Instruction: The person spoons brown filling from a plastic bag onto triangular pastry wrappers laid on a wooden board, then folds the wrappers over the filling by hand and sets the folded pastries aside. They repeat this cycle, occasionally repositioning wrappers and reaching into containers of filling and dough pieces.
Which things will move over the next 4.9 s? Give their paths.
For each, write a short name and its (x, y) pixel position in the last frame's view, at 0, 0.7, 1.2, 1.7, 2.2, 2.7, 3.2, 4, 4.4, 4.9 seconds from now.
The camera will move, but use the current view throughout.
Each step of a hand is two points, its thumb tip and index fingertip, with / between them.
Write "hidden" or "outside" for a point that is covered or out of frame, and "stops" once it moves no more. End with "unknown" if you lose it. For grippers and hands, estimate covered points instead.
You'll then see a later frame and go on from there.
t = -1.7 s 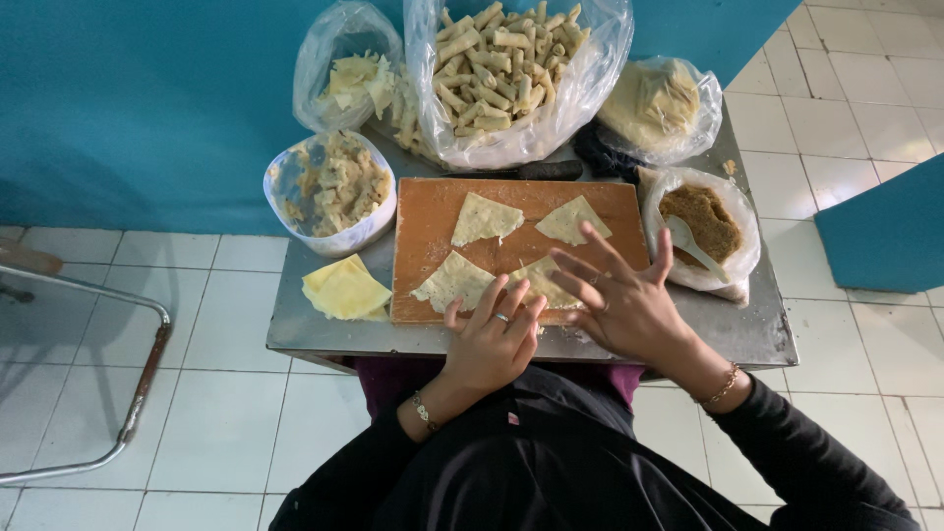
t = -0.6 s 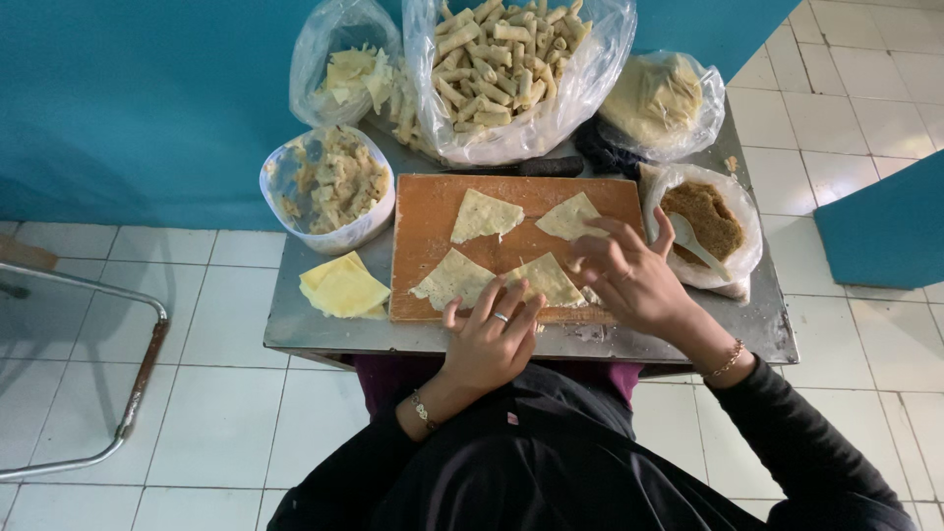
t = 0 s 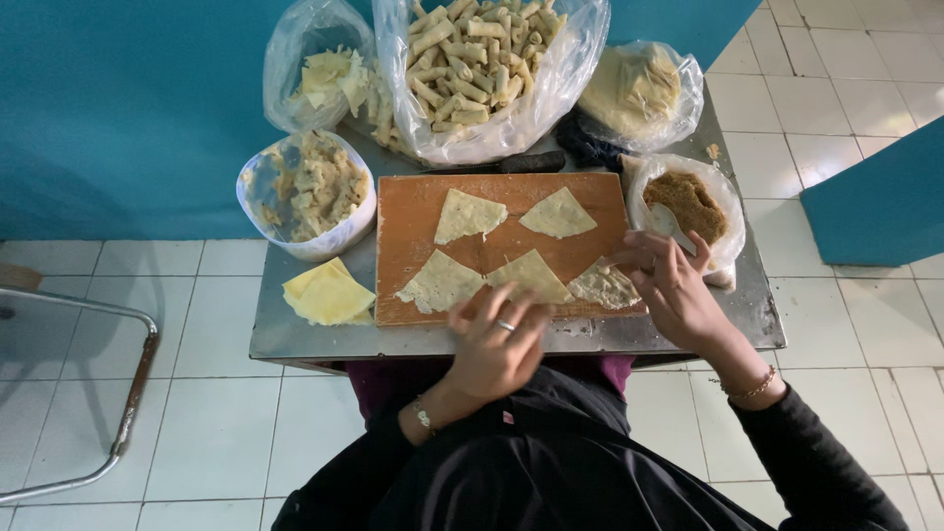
left hand: (542, 334)/(552, 307) (593, 334)/(603, 295) (592, 334)/(601, 299) (590, 331)/(595, 300) (588, 323)/(588, 300) (555, 268)/(547, 246) (550, 246)/(550, 222) (549, 249)/(555, 222) (541, 252)/(549, 222) (495, 264)/(491, 232)
right hand: (636, 272)/(628, 245) (619, 312)/(606, 272) (609, 318)/(592, 282) (611, 327)/(597, 287) (635, 298)/(622, 251) (575, 229)/(560, 192) (594, 216)/(580, 187) (577, 228)/(557, 189) (565, 236)/(546, 196) (539, 211)/(515, 173)

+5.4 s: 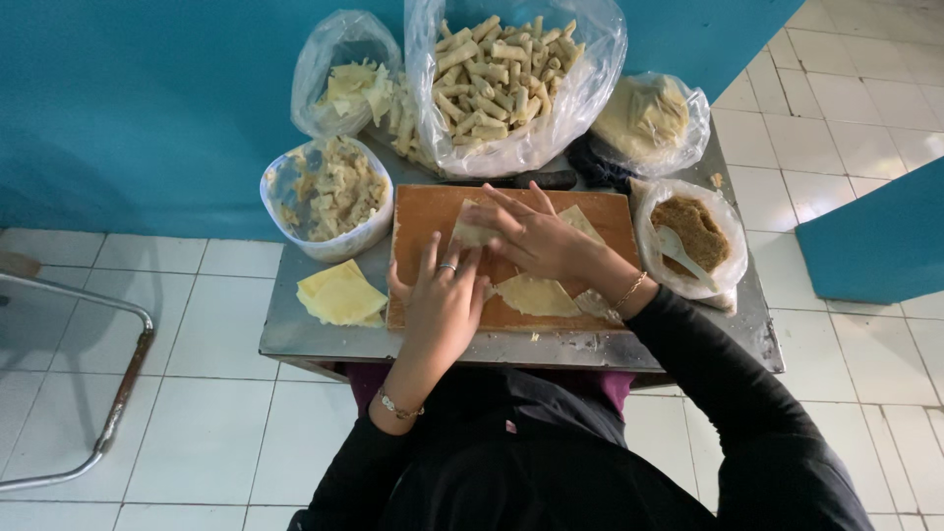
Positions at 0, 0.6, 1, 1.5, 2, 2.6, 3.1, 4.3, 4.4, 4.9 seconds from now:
left hand: (480, 280)/(474, 248) (480, 278)/(473, 253) (477, 278)/(473, 251) (477, 277)/(474, 252) (475, 275)/(475, 252) (432, 261)/(438, 256) (288, 265)/(314, 270) (311, 263)/(333, 269) (310, 263)/(333, 269) (317, 259)/(339, 265)
right hand: (492, 241)/(469, 210) (485, 252)/(458, 217) (484, 241)/(462, 200) (485, 251)/(460, 212) (490, 266)/(466, 230) (484, 242)/(466, 189) (392, 267)/(358, 215) (401, 240)/(380, 189) (407, 256)/(382, 208) (414, 265)/(404, 217)

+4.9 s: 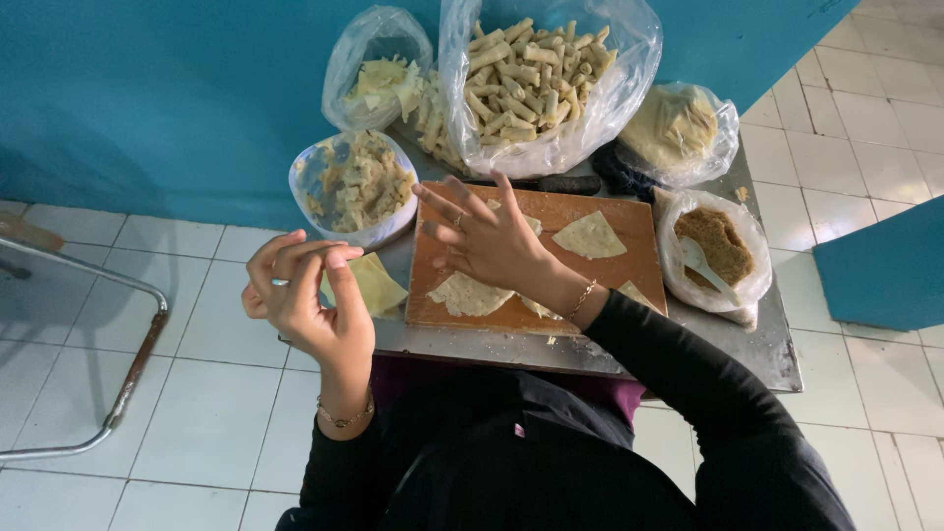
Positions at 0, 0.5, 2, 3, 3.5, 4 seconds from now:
small white plastic spoon: (704, 265) (704, 265) (705, 253) (731, 251) (628, 272) (589, 292)
left hand: (338, 249)/(359, 258) (346, 243)/(363, 249) (395, 253)/(408, 260) (427, 265)/(435, 268) (491, 295)/(498, 289) (527, 319)/(538, 304)
right hand: (430, 262)/(423, 214) (441, 275)/(436, 229) (725, 264)/(724, 278) (771, 266)/(756, 276) (671, 276)/(664, 292) (621, 299)/(619, 298)

